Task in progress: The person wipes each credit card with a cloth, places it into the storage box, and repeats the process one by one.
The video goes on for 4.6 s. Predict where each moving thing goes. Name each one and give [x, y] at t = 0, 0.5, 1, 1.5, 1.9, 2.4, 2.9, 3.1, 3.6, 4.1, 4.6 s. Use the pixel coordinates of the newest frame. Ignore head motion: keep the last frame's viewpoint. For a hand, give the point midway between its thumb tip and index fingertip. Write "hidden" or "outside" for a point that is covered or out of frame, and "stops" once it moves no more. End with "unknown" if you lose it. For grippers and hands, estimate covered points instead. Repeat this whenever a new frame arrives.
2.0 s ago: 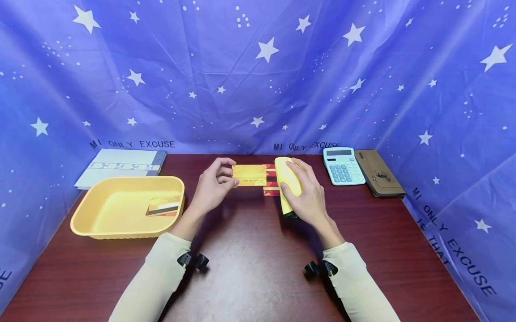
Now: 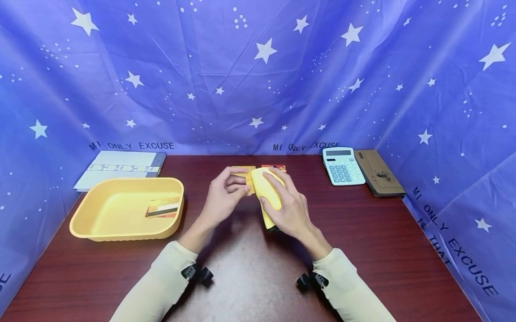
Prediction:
folded yellow cloth: [267, 195] [280, 187] [283, 186] [285, 186] [285, 185] [284, 186] [284, 186] [283, 186] [285, 186] [279, 188] [271, 194]
gold credit card: [251, 183] [256, 179] [255, 176] [253, 174] [250, 170] [254, 176] [248, 171] [248, 171] [251, 175] [255, 179] [254, 183]
left hand: [253, 181] [247, 177] [241, 174] [240, 172] [237, 172] [240, 175] [236, 172] [236, 169] [240, 173] [243, 176] [252, 180]
right hand: [266, 187] [279, 178] [282, 176] [283, 176] [283, 176] [283, 177] [283, 176] [282, 177] [283, 176] [279, 179] [269, 185]

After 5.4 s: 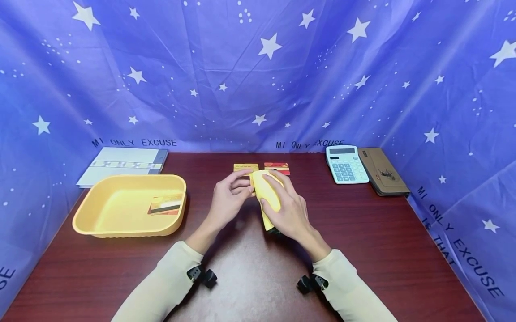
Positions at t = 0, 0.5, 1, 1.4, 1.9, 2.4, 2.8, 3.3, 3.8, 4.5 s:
folded yellow cloth: [268, 197] [278, 190] [288, 184] [292, 183] [293, 183] [292, 183] [291, 184] [292, 184] [292, 184] [300, 181]
gold credit card: [252, 184] [259, 181] [257, 175] [236, 172] [190, 176] [161, 185] [162, 194] [164, 197] [164, 194] [165, 209]
left hand: [257, 180] [253, 178] [246, 172] [222, 167] [176, 171] [146, 182] [149, 189] [152, 190] [150, 190] [188, 185]
right hand: [265, 188] [277, 180] [288, 174] [291, 173] [292, 173] [291, 173] [291, 174] [291, 174] [292, 174] [300, 171]

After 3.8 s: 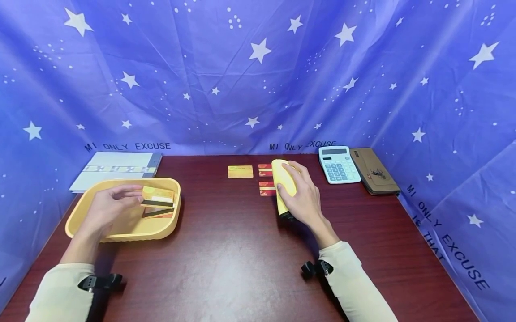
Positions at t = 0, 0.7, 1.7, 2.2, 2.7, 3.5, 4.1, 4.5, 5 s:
folded yellow cloth: [285, 184] [292, 181] [303, 176] [303, 176] [303, 177] [301, 178] [294, 179] [285, 182] [276, 186]
gold credit card: [158, 197] [158, 212] stops
red credit card: [268, 189] [268, 189] [268, 189] [268, 189] [272, 189] [267, 187] [246, 174] [241, 171] [245, 173]
left hand: [144, 193] [181, 187] [260, 185] [268, 187] [268, 190] [264, 186] [241, 176] stops
right hand: [284, 175] [292, 171] [304, 166] [304, 167] [303, 168] [302, 168] [295, 170] [284, 173] [276, 177]

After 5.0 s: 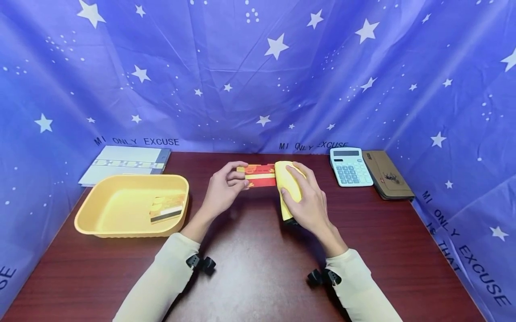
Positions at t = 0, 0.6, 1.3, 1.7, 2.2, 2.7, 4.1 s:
folded yellow cloth: [288, 188] [281, 193] [276, 196] [289, 188] [301, 183] stops
left hand: [252, 175] [260, 178] [265, 181] [260, 176] [252, 173] [252, 175] [246, 170]
right hand: [288, 179] [281, 183] [275, 187] [289, 178] [300, 174] stops

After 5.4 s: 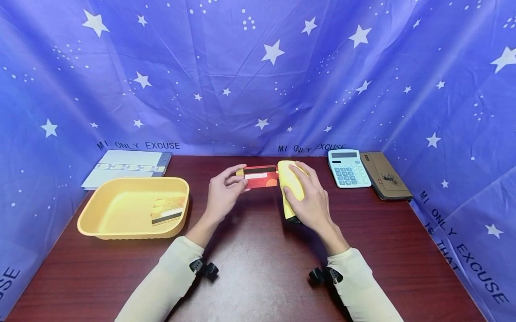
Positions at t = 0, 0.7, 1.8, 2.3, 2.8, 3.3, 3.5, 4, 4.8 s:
folded yellow cloth: [291, 187] [279, 194] [275, 197] [285, 189] [297, 184] stops
red credit card: [260, 177] [262, 182] [259, 185] [266, 182] [268, 182] [249, 182] [236, 185] [205, 178] [161, 185]
left hand: [250, 174] [258, 178] [261, 180] [259, 179] [256, 178] [237, 178] [224, 179] [191, 174] [145, 180]
right hand: [291, 178] [279, 185] [273, 187] [285, 180] [296, 175] stops

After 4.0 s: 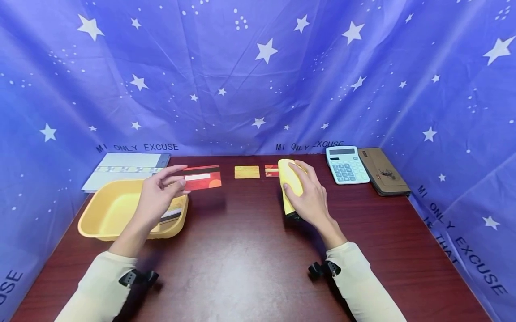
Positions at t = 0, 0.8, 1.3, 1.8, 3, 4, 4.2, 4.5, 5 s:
red credit card: [202, 178] [160, 185] [158, 193] [160, 197] [165, 206] stops
left hand: [188, 174] [144, 181] [144, 188] [149, 191] [197, 171] [244, 166] [246, 168] [245, 171] [242, 173]

